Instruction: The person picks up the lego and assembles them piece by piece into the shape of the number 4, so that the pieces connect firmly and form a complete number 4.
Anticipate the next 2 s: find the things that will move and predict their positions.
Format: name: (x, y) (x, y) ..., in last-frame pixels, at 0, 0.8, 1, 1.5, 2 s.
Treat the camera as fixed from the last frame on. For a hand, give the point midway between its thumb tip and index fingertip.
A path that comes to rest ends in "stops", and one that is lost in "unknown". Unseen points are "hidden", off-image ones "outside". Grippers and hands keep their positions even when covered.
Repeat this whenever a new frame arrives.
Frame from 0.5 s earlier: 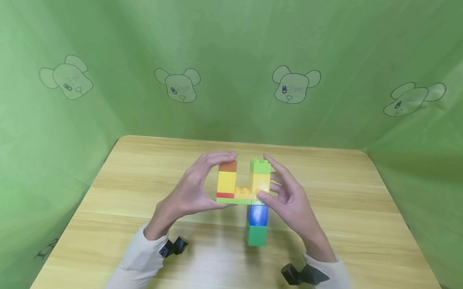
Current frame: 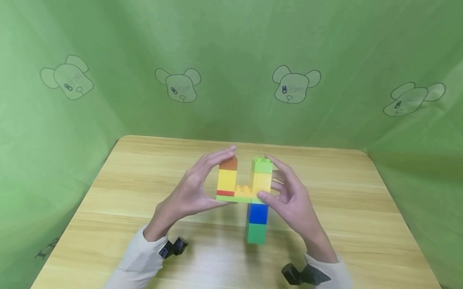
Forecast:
left hand: (244, 178) (239, 169) (238, 168) (238, 172) unknown

